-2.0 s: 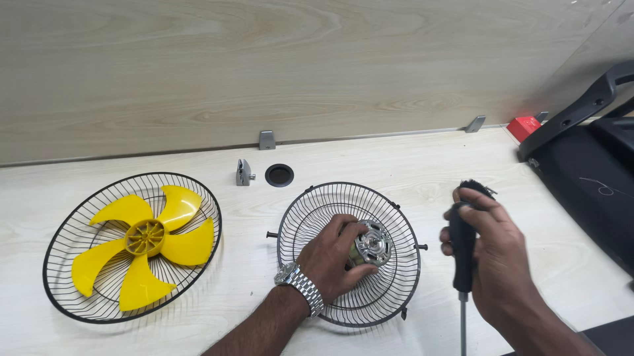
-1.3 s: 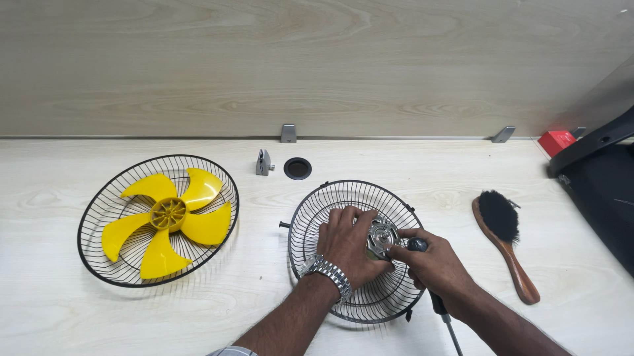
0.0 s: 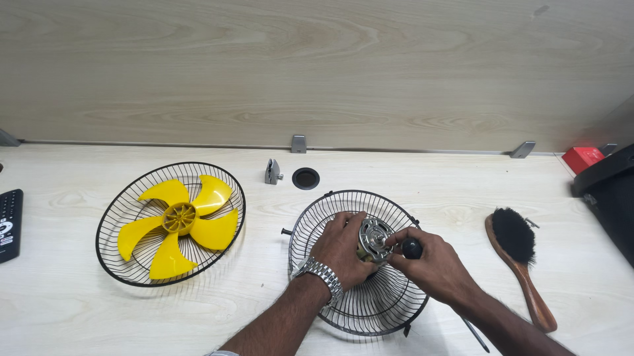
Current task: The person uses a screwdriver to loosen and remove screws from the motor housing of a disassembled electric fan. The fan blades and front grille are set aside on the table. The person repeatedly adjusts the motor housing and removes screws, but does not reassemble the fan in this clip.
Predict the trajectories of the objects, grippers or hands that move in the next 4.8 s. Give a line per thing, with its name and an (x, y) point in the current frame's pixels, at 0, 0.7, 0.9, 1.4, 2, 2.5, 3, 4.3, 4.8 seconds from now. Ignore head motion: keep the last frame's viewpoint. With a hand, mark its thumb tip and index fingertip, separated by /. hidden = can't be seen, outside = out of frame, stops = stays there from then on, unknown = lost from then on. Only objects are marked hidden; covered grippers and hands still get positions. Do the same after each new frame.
black-handled screwdriver: (436, 282) (413, 245) (413, 245) (417, 244) (422, 242) (420, 245) (423, 239) (419, 247) (419, 239)
right hand: (391, 260)/(393, 250) (394, 258)/(397, 256) (394, 257)/(396, 254) (396, 256)/(399, 254) (396, 251)/(409, 259) (398, 257)/(399, 252) (399, 250)/(411, 257) (398, 258)/(399, 251) (398, 251)/(404, 252)

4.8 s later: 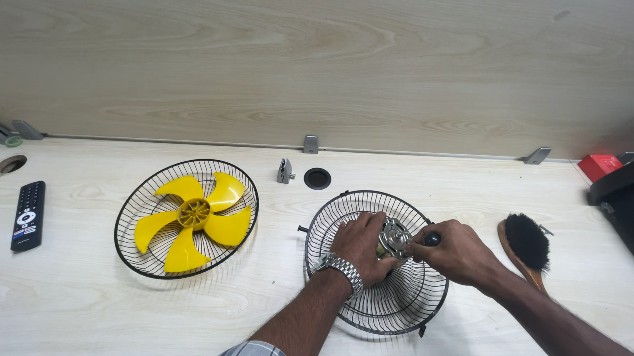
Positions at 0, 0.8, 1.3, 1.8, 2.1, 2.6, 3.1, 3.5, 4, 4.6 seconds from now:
black-handled screwdriver: (432, 240) (436, 244) (433, 246) (437, 243) (433, 241) (435, 249) (438, 251) (441, 250) (443, 248) (442, 244)
right hand: (411, 251)/(417, 252) (413, 252)/(409, 248) (411, 257)/(417, 259) (411, 253)/(400, 233) (409, 252)/(414, 254) (412, 256)/(416, 252) (413, 256)/(413, 248) (416, 253)/(414, 240) (414, 260)/(421, 260) (411, 252)/(408, 243)

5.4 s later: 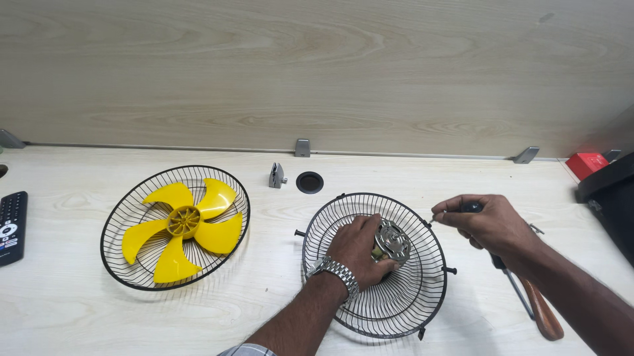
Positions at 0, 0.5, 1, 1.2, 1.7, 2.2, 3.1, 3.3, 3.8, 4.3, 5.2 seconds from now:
black-handled screwdriver: (499, 262) (488, 276) (500, 282) (498, 284) (470, 275) (466, 271) stops
long thin screw: (432, 221) (435, 237) (446, 246) (442, 252) (432, 256) (420, 260) stops
left hand: (397, 272)/(375, 219) (400, 269)/(373, 211) (396, 203)/(384, 196) (398, 212)/(391, 216) (399, 245)/(381, 224) (376, 264)/(372, 229) (382, 256)/(372, 227) (383, 248)/(377, 217) (385, 251)/(375, 221) (386, 250)/(373, 221) (384, 252)/(373, 226)
right hand: (439, 218)/(438, 220) (440, 230)/(439, 235) (450, 245)/(449, 245) (446, 246)/(446, 249) (445, 242)/(451, 225) (425, 226)/(424, 228) (396, 232)/(399, 234) (390, 236)/(402, 231) (399, 244)/(400, 232) (397, 244)/(398, 235) (394, 246)/(397, 234)

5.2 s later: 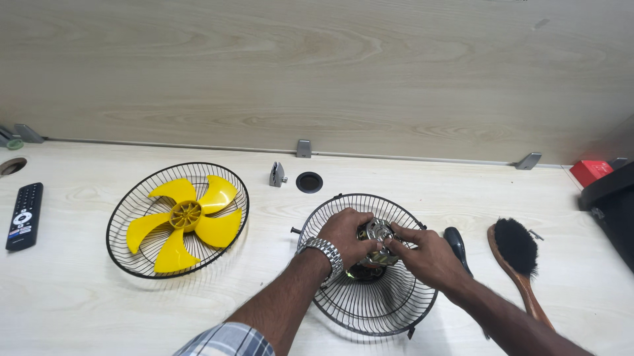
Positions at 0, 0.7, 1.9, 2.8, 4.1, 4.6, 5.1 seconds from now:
black-handled screwdriver: (464, 267) (464, 267) (464, 271) (435, 200) (423, 213) (418, 222) (420, 225)
left hand: (378, 249)/(369, 224) (385, 272)/(372, 220) (387, 276)/(364, 219) (387, 276)/(361, 218) (375, 266)/(369, 260) (383, 278)/(367, 256) (383, 278)/(361, 222)
right hand: (389, 243)/(393, 233) (376, 264)/(383, 218) (448, 270)/(470, 251) (436, 203)/(491, 147) (423, 217)/(467, 165) (444, 202)/(459, 178) (448, 206)/(461, 176)

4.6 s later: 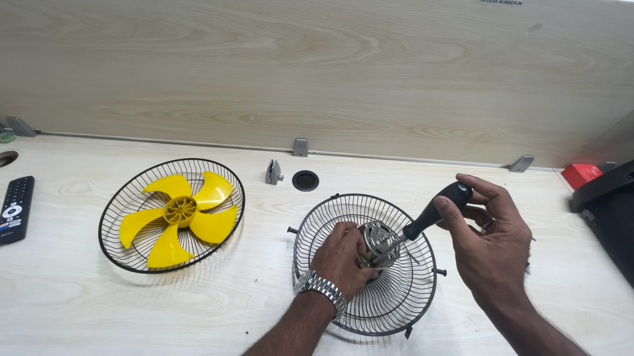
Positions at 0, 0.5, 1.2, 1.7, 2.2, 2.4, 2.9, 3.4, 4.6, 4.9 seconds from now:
left hand: (378, 280)/(362, 258) (378, 280)/(357, 224) (379, 271)/(353, 222) stops
right hand: (442, 206)/(458, 182) (446, 210)/(459, 180) (447, 201)/(454, 169) (448, 193)/(456, 164) (448, 189)/(447, 164) (455, 185)/(449, 165) (452, 189)/(450, 171) (447, 192)/(450, 172) (455, 187)/(458, 163) (455, 188)/(461, 161)

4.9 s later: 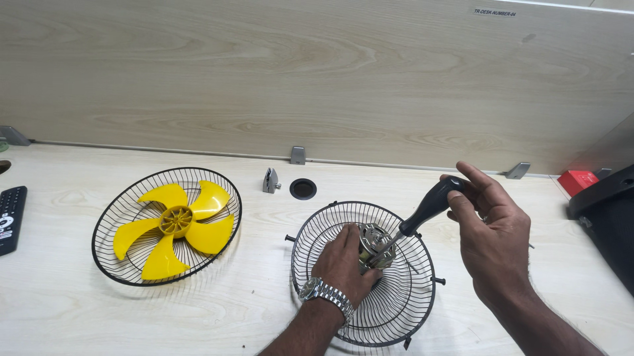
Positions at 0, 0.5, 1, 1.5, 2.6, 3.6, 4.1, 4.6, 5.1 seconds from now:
left hand: (381, 281)/(352, 223) (368, 283)/(343, 238) (360, 283)/(354, 273) (364, 281)/(356, 276) (363, 279)/(357, 277) (366, 279)/(357, 276) (361, 283)/(356, 279) (360, 282)/(354, 278) (366, 284)/(358, 280)
right hand: (452, 195)/(457, 169) (450, 198)/(459, 164) (447, 195)/(456, 164) (444, 195)/(450, 173) (451, 189)/(448, 167) (444, 190)/(452, 170) (445, 187)/(445, 172) (437, 194)/(444, 175) (433, 205)/(451, 176)

